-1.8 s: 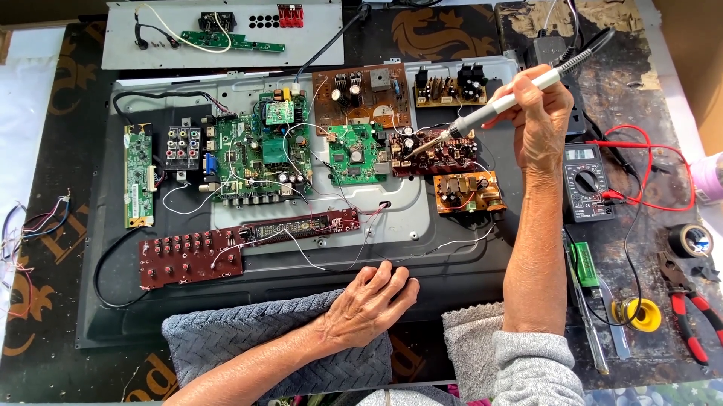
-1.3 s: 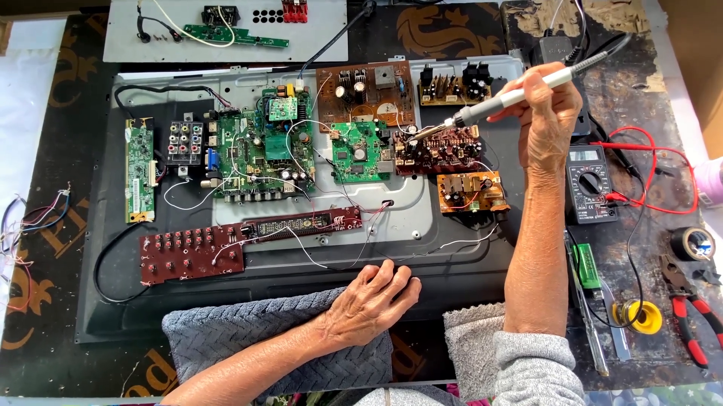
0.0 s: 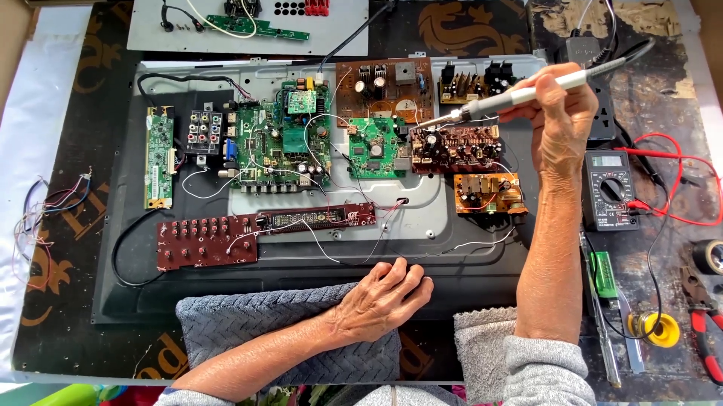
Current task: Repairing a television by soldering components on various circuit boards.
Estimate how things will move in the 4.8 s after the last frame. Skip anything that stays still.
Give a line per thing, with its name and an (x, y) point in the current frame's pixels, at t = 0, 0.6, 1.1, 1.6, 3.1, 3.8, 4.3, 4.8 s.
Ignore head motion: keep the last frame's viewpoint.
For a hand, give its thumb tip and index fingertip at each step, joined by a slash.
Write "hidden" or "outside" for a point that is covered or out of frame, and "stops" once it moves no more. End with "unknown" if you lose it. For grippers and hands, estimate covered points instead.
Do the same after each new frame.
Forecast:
white and grey soldering iron: (519, 97) (489, 93) (507, 95) (521, 97) (472, 114) (471, 113) (470, 113) (461, 115)
left hand: (407, 282)/(424, 281) (418, 290)/(422, 291) (413, 305)/(418, 284) (413, 292)/(413, 292) (406, 281)/(419, 283) (407, 279)/(420, 282) (406, 280)/(421, 282) (414, 284)/(421, 284)
right hand: (539, 78)/(529, 87) (525, 83)/(523, 93) unknown

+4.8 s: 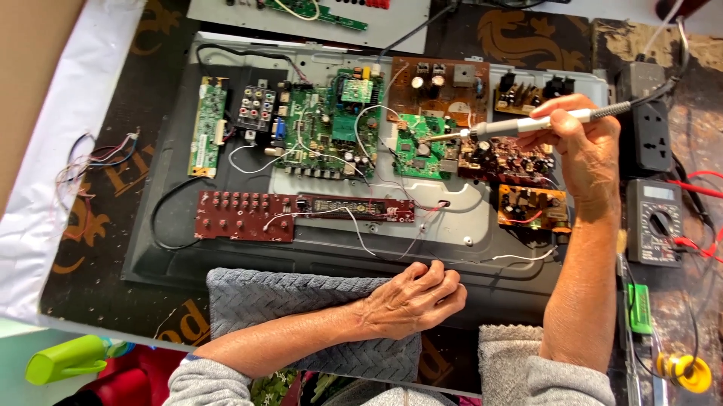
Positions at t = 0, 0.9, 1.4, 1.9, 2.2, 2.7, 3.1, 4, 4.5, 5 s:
white and grey soldering iron: (526, 125) hidden hidden (544, 131) (539, 128) (482, 143) (460, 150) stops

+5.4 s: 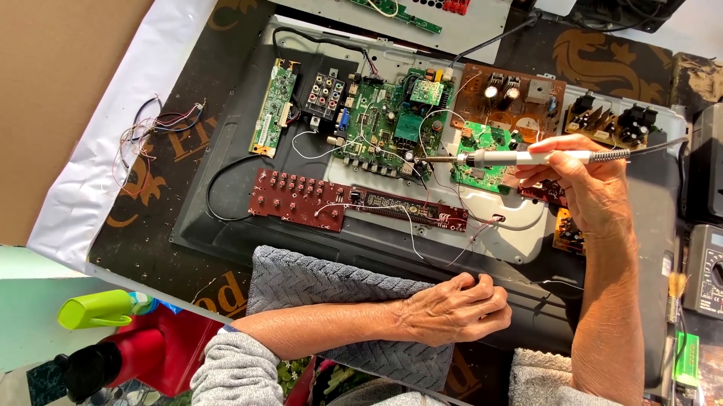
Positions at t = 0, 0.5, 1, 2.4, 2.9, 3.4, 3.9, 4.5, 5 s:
white and grey soldering iron: (521, 158) (521, 159) (515, 154) (507, 154) (503, 147) (502, 142) (513, 145) (505, 132) (505, 129)
right hand: (549, 157)/(533, 150) (550, 156)/(536, 150) (542, 156)/(526, 151) (536, 161)/(523, 154) (531, 160)/(519, 150) (532, 158)/(519, 145) (546, 150)/(530, 145) (534, 150)/(517, 134) (529, 149)/(517, 132)

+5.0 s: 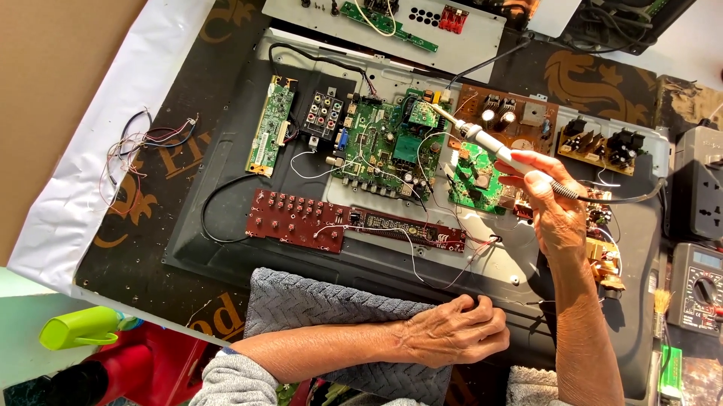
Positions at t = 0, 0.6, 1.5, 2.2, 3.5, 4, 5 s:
white and grey soldering iron: (503, 152) (501, 152) (501, 154) (501, 156) (496, 182) stops
right hand: (527, 173)/(515, 155) (527, 174)/(516, 155) (528, 174)/(516, 155) (527, 174)/(514, 156) (518, 183)/(508, 177) stops

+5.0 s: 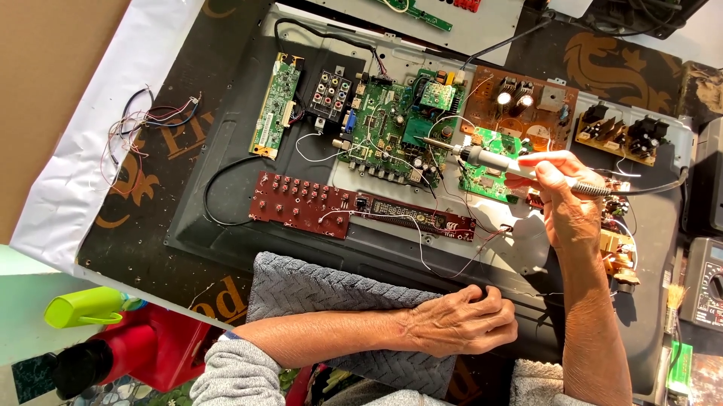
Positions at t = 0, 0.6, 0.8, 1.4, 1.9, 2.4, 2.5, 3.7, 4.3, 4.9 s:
white and grey soldering iron: (512, 166) (521, 173) (526, 174) (524, 174) (538, 172) (549, 173) (547, 173) (550, 172) (583, 171) (581, 169)
right hand: (538, 166)/(525, 162) (556, 161)/(543, 170) (554, 162)/(542, 170) (554, 161)/(541, 170) (573, 156)/(556, 168) (591, 151)/(564, 167) (586, 150)/(563, 165) (597, 151)/(567, 164) (638, 148)/(595, 166) (633, 144)/(594, 164)

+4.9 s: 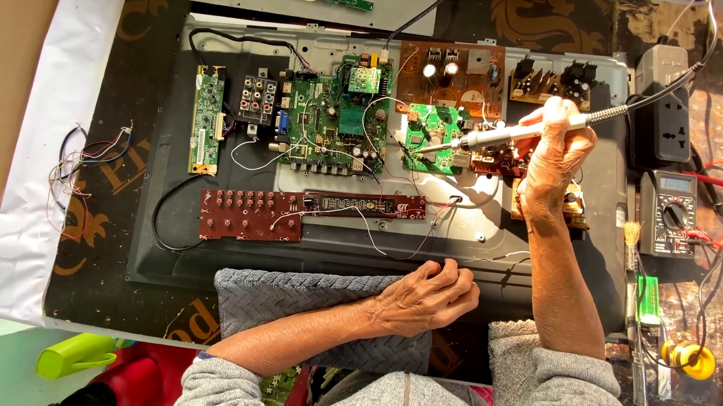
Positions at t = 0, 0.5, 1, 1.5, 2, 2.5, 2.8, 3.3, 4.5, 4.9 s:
white and grey soldering iron: (514, 133) (505, 143) (484, 143) (478, 148) (477, 149) (531, 131) (542, 125) (541, 125) (570, 103) (574, 99)
right hand: (555, 100)/(526, 125) (537, 108)/(515, 135) (516, 117)/(494, 135) (510, 124)/(490, 139) (506, 124)/(487, 143) (584, 105)/(547, 127) (593, 99)/(554, 122) (589, 98)/(553, 123) (626, 97)/(587, 102) (627, 95)/(587, 100)

